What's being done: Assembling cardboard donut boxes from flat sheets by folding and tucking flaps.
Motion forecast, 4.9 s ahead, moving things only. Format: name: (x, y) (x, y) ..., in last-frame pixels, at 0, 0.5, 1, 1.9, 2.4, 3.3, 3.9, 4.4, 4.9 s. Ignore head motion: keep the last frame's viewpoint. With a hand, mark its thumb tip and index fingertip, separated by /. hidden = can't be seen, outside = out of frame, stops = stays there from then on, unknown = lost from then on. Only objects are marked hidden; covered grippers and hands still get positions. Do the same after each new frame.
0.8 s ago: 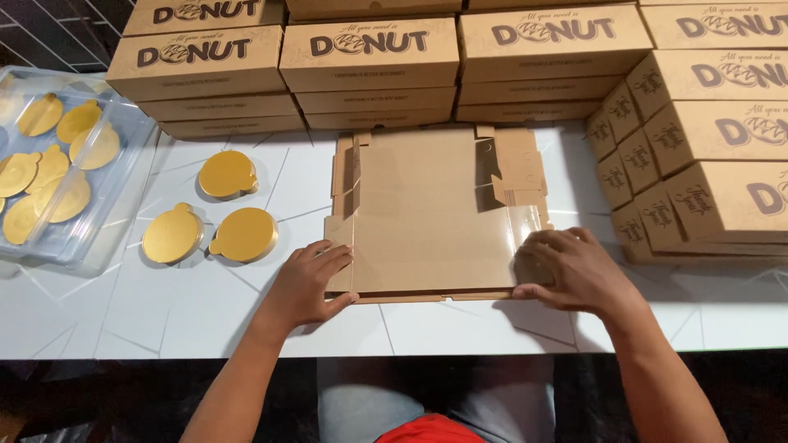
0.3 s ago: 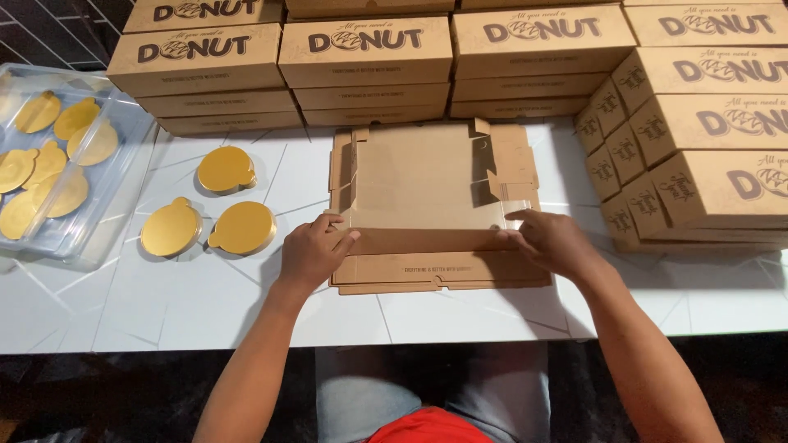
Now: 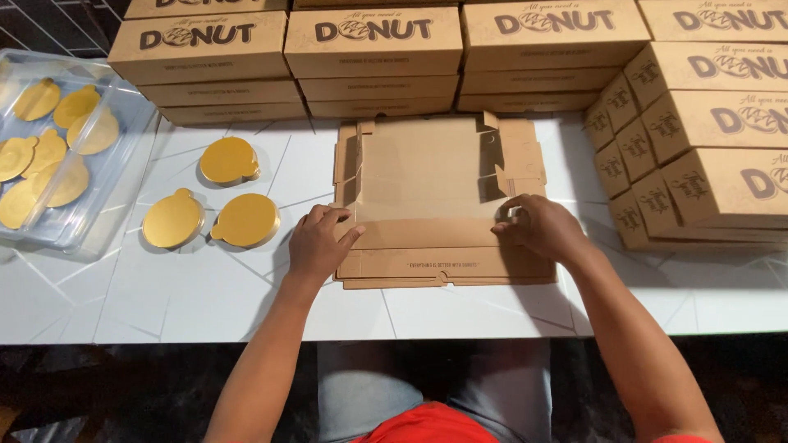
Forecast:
brown cardboard donut box blank: (426, 185) (431, 192) (431, 189) (429, 194) (428, 192) (427, 195) (432, 201) (433, 194) (441, 203)
left hand: (359, 226)/(347, 215) (425, 237)/(421, 222) (415, 242)/(410, 224) (326, 255)/(352, 252) (338, 264)/(345, 220) (330, 224)/(325, 217) (341, 187)/(340, 192) (345, 217)/(339, 221) (349, 238)/(347, 238)
right hand: (506, 232)/(501, 207) (437, 246)/(429, 222) (447, 252)/(442, 223) (538, 239)/(511, 240) (538, 224)/(520, 210) (395, 263)/(400, 239) (392, 250)/(388, 237) (381, 250)/(377, 226) (361, 224)/(370, 217)

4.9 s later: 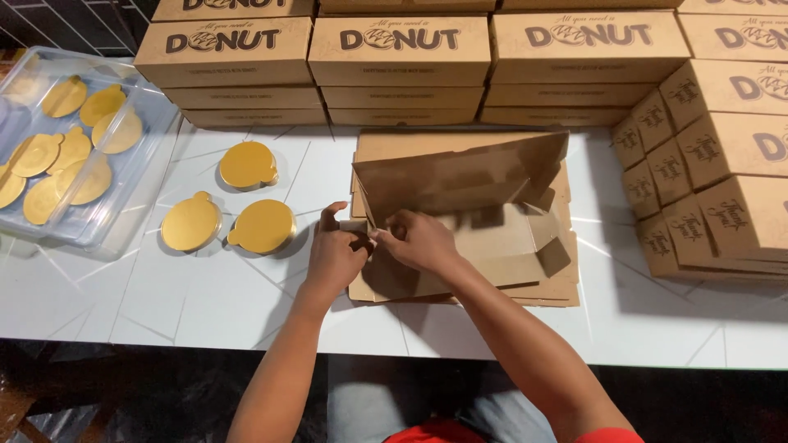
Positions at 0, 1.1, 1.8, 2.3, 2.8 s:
left hand: (366, 247)/(363, 247) (353, 227)/(344, 213) (358, 231)/(348, 216) (365, 228)/(352, 210) (356, 222)/(347, 209)
right hand: (380, 234)/(388, 227) (377, 234)/(373, 226) (373, 231)/(371, 232) (374, 236)/(375, 237) (372, 233)/(367, 226)

